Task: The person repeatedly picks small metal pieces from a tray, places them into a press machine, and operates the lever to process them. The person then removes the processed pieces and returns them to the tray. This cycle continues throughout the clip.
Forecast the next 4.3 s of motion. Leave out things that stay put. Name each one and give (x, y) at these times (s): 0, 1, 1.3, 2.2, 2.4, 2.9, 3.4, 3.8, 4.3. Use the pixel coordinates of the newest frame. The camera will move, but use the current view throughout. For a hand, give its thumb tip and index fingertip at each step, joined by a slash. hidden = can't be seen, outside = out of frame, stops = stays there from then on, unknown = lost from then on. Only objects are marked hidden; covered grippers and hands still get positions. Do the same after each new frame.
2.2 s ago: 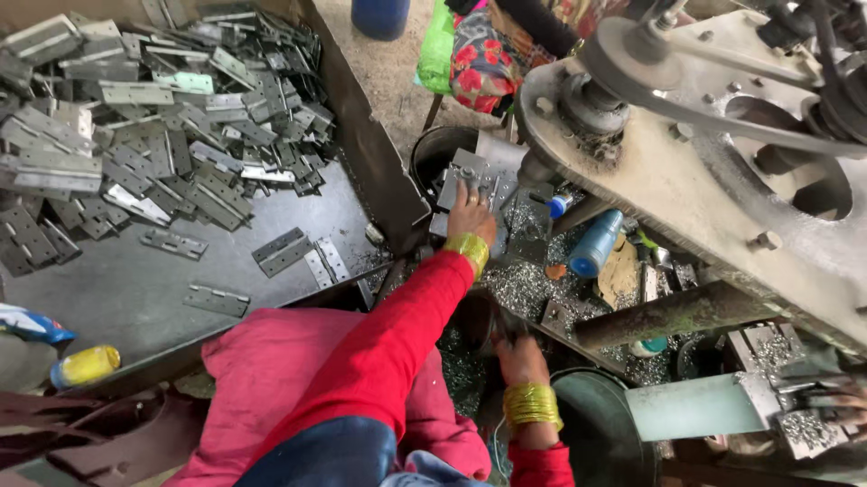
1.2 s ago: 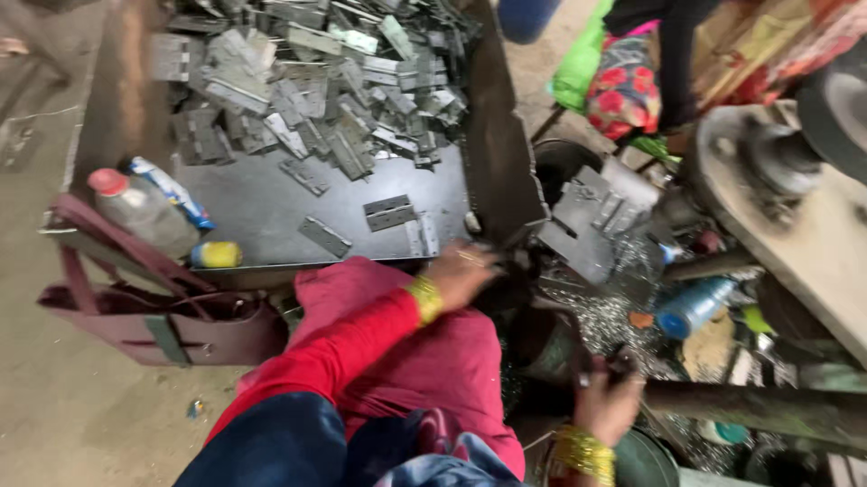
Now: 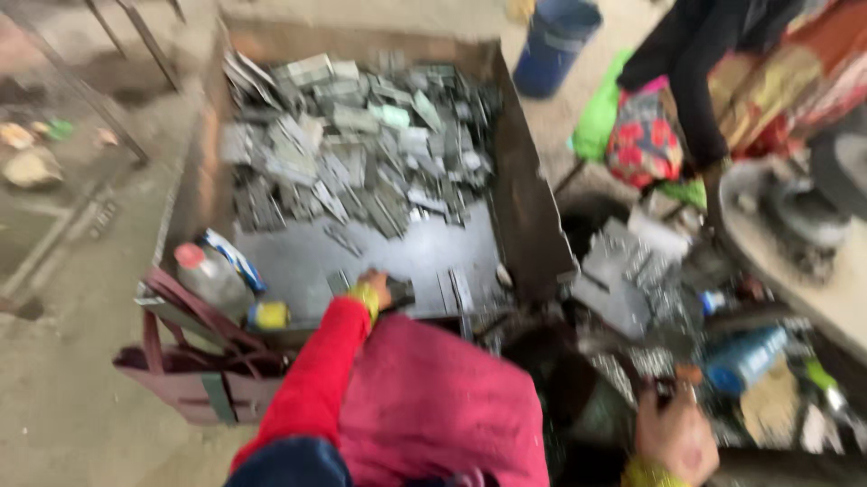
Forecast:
metal press lever: (629, 354) (624, 373) (619, 374) (603, 400) (589, 414) (587, 415) (625, 375) (616, 380) (588, 419)
dark steel hinge: (394, 291) (636, 283) (643, 275) (653, 256) (656, 251) (646, 261) (665, 338) (628, 310) (628, 293)
left hand: (391, 291)/(385, 275) (615, 333)/(610, 332) (613, 327)/(604, 327) (620, 305)/(611, 303) (624, 302)/(620, 291) (631, 291)/(629, 274) (628, 341)/(643, 333) (609, 332)/(609, 321) (620, 325)/(611, 327)
right hand: (647, 384)/(677, 390) (632, 384)/(652, 389) (624, 394)/(649, 392) (601, 429)/(616, 440) (582, 433)/(599, 440) (573, 443)/(582, 459) (644, 385)/(673, 389) (603, 400)/(643, 399) (572, 440)/(598, 452)

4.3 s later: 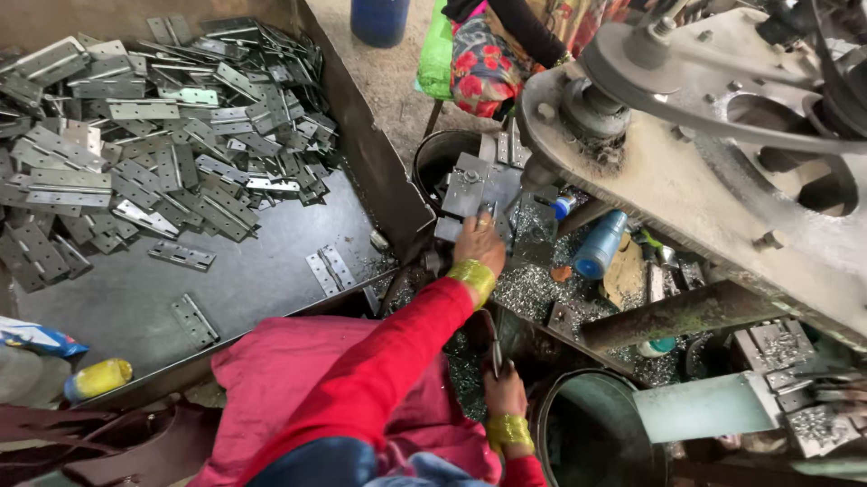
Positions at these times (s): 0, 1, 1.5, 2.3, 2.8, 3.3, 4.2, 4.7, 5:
metal press lever: (493, 341) (498, 336) (500, 337) (494, 283) (497, 285) (499, 281) (505, 287) (505, 289) (497, 322)
dark steel hinge: (488, 219) (487, 199) (488, 191) hidden hidden hidden hidden hidden hidden
shiny steel hinge: (329, 269) (329, 269) (329, 269) (346, 263) (345, 250) (357, 264) (497, 205) (495, 203) (497, 193)
left hand: (492, 250)/(487, 254) (490, 228)/(488, 220) (487, 230)/(485, 211) (341, 274)/(358, 257) (346, 269)/(333, 252) (342, 271)/(340, 257) (493, 258)/(487, 251) (493, 248)/(487, 236) (491, 257)/(477, 249)
right hand: (483, 365)/(508, 365) (486, 364)/(500, 368) (493, 362)/(505, 360) (522, 290)/(544, 287) (526, 294)/(548, 297) (520, 286)/(551, 270) (515, 288)/(532, 285) (513, 291)/(527, 289) (499, 336)/(517, 333)

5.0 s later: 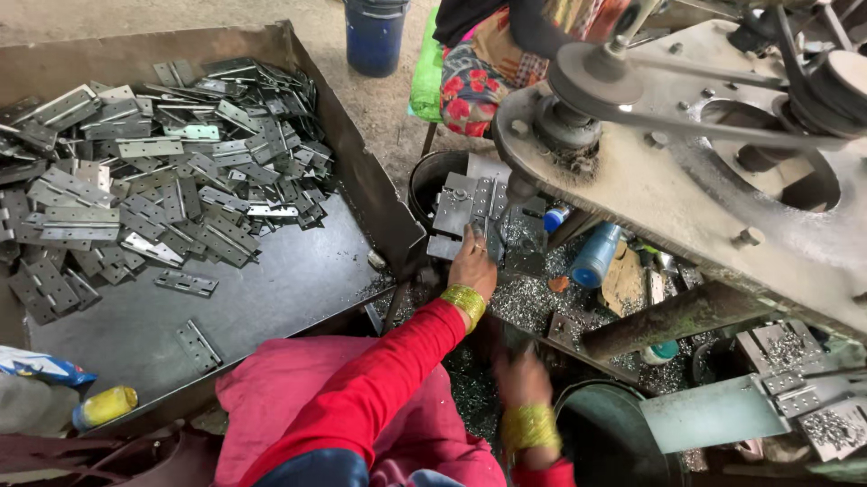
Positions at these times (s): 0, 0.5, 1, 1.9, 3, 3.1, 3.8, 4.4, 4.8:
metal press lever: (497, 338) (492, 356) (494, 355) (497, 322) (505, 341) (509, 327) (501, 348) (512, 322) (514, 346)
shiny steel hinge: (486, 210) (491, 201) (490, 196) (482, 260) (483, 227) (485, 219) (484, 213) (488, 205) hidden
left hand: (487, 273)/(474, 266) (485, 260)/(479, 252) (488, 244)/(484, 228) (486, 285)/(498, 272) (488, 264)/(484, 265) (494, 259)/(490, 261) (489, 248)/(484, 238) (491, 232)/(484, 224) (481, 258)/(475, 247)
right hand: (500, 352)/(518, 348) (494, 375)/(510, 380) (489, 378)/(507, 376) (511, 354)/(519, 338) (524, 372)/(534, 355) (527, 369)/(536, 349) (512, 385)/(524, 371) (528, 356)/(533, 353) (524, 376)/(533, 366)

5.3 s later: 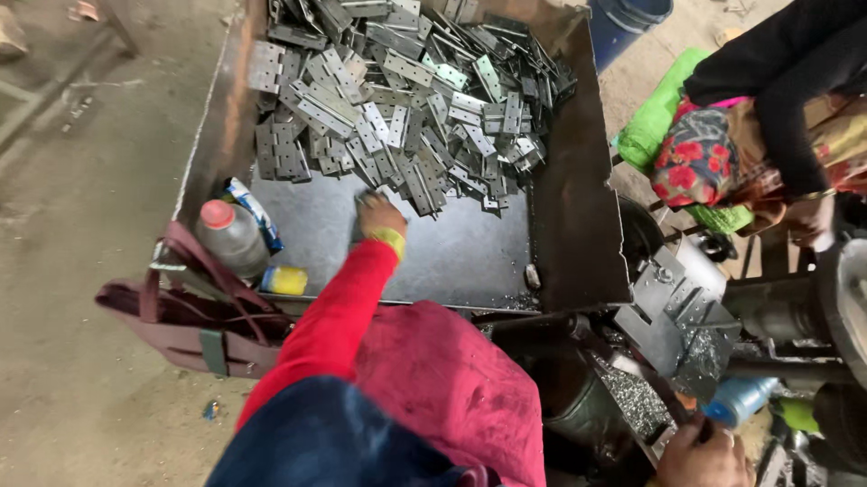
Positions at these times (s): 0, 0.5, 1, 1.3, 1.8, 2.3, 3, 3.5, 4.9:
metal press lever: (648, 379) (661, 390) (648, 380) (645, 382) (630, 392) (624, 396) (624, 384) (621, 391) (595, 395)
narrow steel hinge: (371, 203) (463, 283) stops
steel hinge: (423, 187) (435, 207) (457, 244) (683, 310) (683, 303) (679, 313) (711, 310) (668, 338) (700, 293)
left hand: (400, 215)/(381, 190) (437, 203)/(438, 197) (456, 249)/(445, 243) (640, 306)/(633, 300) (634, 335)/(623, 323) (620, 345)/(624, 326) (662, 322)/(658, 325) (626, 347)/(629, 332) (643, 319)/(635, 308)
right hand: (701, 421)/(707, 437) (688, 430)/(709, 443) (652, 409)/(669, 412) (645, 409)/(656, 408) (627, 420)/(632, 419) (621, 431)/(628, 428) (622, 425)/(636, 414) (615, 428)/(624, 423) (583, 435)/(598, 432)

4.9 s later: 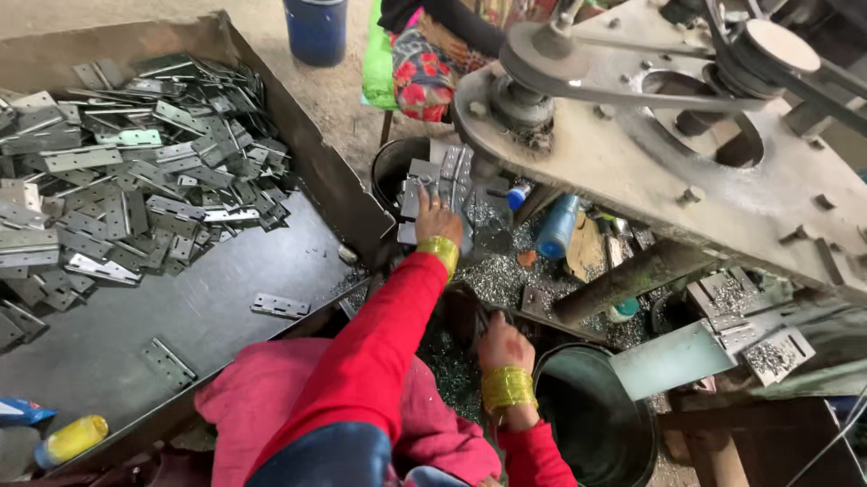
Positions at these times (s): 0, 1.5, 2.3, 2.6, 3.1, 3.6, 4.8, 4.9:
metal press lever: (475, 306) (476, 294) (475, 321) (468, 329) (470, 326) (474, 317) (473, 280) (471, 276)
steel hinge: (454, 180) (459, 225) (448, 209) (446, 205) (448, 202) (448, 192) hidden hidden
left hand: (453, 226)/(447, 221) (474, 235)/(470, 237) (457, 243)/(451, 244) (457, 227)/(450, 216) (451, 233)/(447, 222) (454, 225)/(446, 217) (339, 294)/(340, 287) (301, 293)/(304, 284)
right hand: (488, 343)/(495, 331) (490, 320)/(496, 308) (482, 347)/(494, 339) (471, 359)/(482, 350) (476, 355)/(487, 349) (478, 346)/(486, 346) (498, 322)/(509, 311) (500, 309)/(509, 299)

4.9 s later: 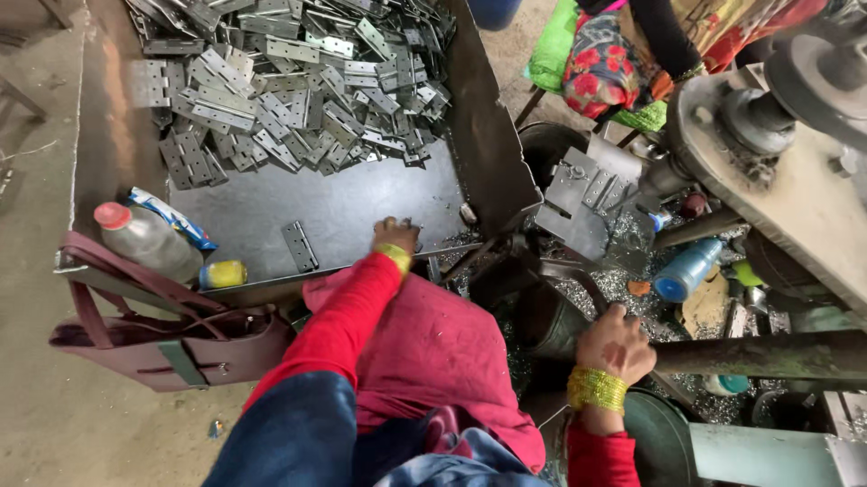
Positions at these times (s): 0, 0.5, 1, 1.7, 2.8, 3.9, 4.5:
metal press lever: (583, 283) (596, 278) (597, 273) (561, 330) (554, 327) (574, 299) (575, 288)
narrow steel hinge: (396, 235) (450, 230) (592, 252) (597, 201) (608, 183) (588, 236) (583, 235)
left hand: (416, 234)/(420, 227) (452, 240)/(445, 224) (568, 248)/(574, 240) (583, 250)/(569, 247) (575, 242)/(572, 228) (563, 254)/(575, 239) (566, 253)/(564, 245)
right hand: (603, 326)/(616, 321) (512, 291)/(531, 277) (589, 295)/(619, 267) (569, 361)/(582, 349) (552, 357)/(566, 351) (579, 342)/(590, 329) (590, 322)/(598, 313)

